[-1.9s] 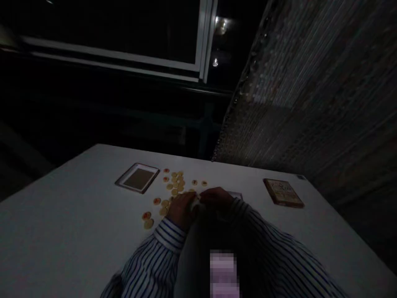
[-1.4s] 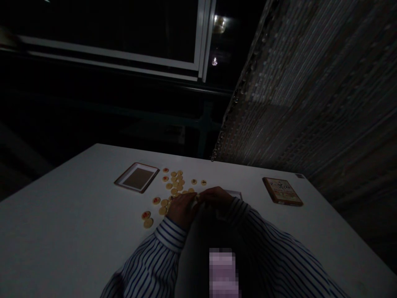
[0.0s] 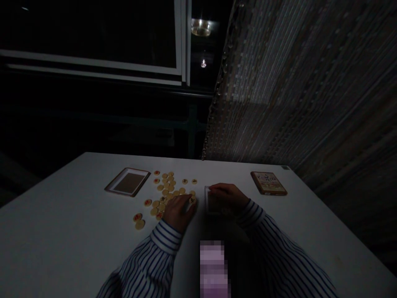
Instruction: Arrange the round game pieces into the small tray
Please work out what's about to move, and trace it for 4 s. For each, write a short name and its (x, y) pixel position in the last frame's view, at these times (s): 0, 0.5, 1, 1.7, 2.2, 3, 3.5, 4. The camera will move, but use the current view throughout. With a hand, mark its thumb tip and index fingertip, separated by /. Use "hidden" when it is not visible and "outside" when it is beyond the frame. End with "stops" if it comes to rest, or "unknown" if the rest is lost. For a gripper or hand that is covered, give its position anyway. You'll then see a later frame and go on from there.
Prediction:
round wooden game piece: (193, 199) (201, 200) (209, 197) hidden hidden (219, 208) hidden hidden
left hand: (193, 204)/(192, 196) (200, 206)/(200, 197) (208, 201)/(209, 192) (212, 204)/(213, 199) (214, 209)/(216, 203) (213, 204)/(215, 201) (212, 203)/(213, 201) (209, 202)/(210, 200)
right hand: (211, 191)/(207, 191) (220, 194)/(215, 193) (225, 197)/(221, 196) (225, 200)/(220, 198) (220, 202)/(216, 201) (221, 203)/(216, 203) (218, 207)/(213, 202) (218, 206)/(214, 203)

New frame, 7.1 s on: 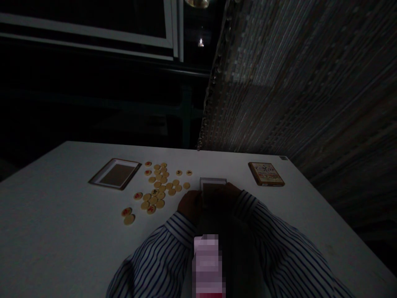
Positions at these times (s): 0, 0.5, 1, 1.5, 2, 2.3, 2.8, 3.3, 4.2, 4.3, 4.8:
left hand: (200, 197)/(202, 192) (200, 197)/(202, 192) (200, 197)/(202, 192) (189, 189)/(190, 184) (174, 185)/(175, 180) (177, 189)/(178, 183) (177, 190)/(179, 185) (177, 190)/(179, 184) (181, 190)/(180, 181) stops

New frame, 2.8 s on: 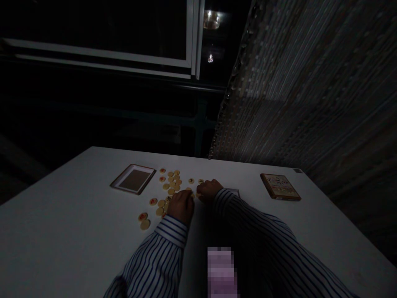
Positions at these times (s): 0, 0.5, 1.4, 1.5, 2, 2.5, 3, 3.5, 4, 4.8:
round wooden game piece: (198, 195) (198, 194) (197, 192) (198, 192) (196, 195) (198, 195) (202, 198) (212, 199) (219, 204) (223, 205)
left hand: (190, 198)/(192, 193) (190, 198)/(192, 192) (195, 198)/(194, 189) (195, 199)/(194, 190) (197, 198)/(196, 191) (198, 199)/(197, 192) (203, 202)/(201, 194) (213, 203)/(212, 194) (221, 206)/(219, 199) (224, 211)/(223, 204)
right hand: (200, 197)/(199, 193) (199, 196)/(198, 193) (196, 192)/(197, 192) (197, 192)/(198, 192) (197, 192)/(198, 194) (202, 190)/(201, 192) (220, 189)/(216, 191) (232, 198)/(227, 198) (232, 204)/(226, 201) (227, 206)/(223, 205)

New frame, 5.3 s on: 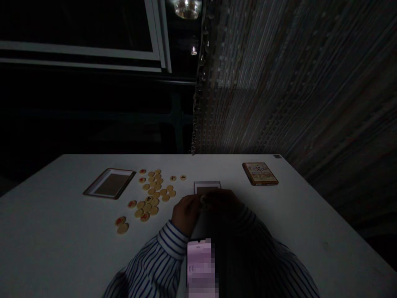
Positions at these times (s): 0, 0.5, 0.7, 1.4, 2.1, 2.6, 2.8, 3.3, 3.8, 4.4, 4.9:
right hand: (206, 199)/(203, 199) (204, 200)/(201, 199) (204, 200)/(201, 198) (206, 198)/(202, 197) (204, 199)/(201, 197) (205, 198)/(201, 198) (205, 199)/(201, 198) (205, 200)/(201, 200) (204, 200)/(201, 198) (204, 202)/(200, 200) (199, 205)/(197, 201)

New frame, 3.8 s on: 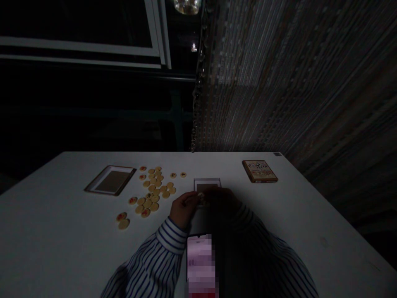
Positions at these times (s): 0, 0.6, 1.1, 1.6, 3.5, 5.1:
left hand: (201, 197)/(200, 194) (200, 197)/(200, 195) (194, 195)/(197, 194) (192, 195)/(196, 193) (192, 203)/(193, 196) (193, 202)/(193, 196)

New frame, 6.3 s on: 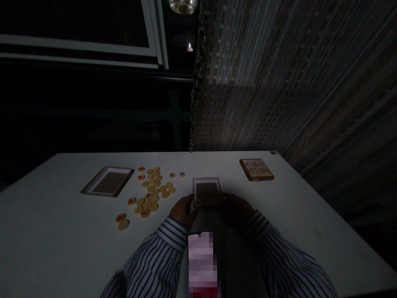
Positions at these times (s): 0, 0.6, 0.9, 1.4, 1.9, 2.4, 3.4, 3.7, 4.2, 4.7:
left hand: (195, 209)/(195, 195) (194, 208)/(195, 195) (196, 207)/(194, 194) (193, 207)/(192, 199) (151, 200)/(152, 195) (138, 208)/(142, 200) (140, 209)/(143, 200) (141, 209)/(144, 200) (148, 211)/(147, 199) (149, 208)/(149, 200)
right hand: (222, 206)/(221, 194) (222, 204)/(220, 193) (220, 204)/(221, 192) (229, 197)/(226, 193) (204, 197)/(201, 196) (165, 207)/(163, 202) (156, 208)/(157, 208) (156, 208)/(158, 208) (152, 204)/(151, 205) (150, 202)/(152, 207)

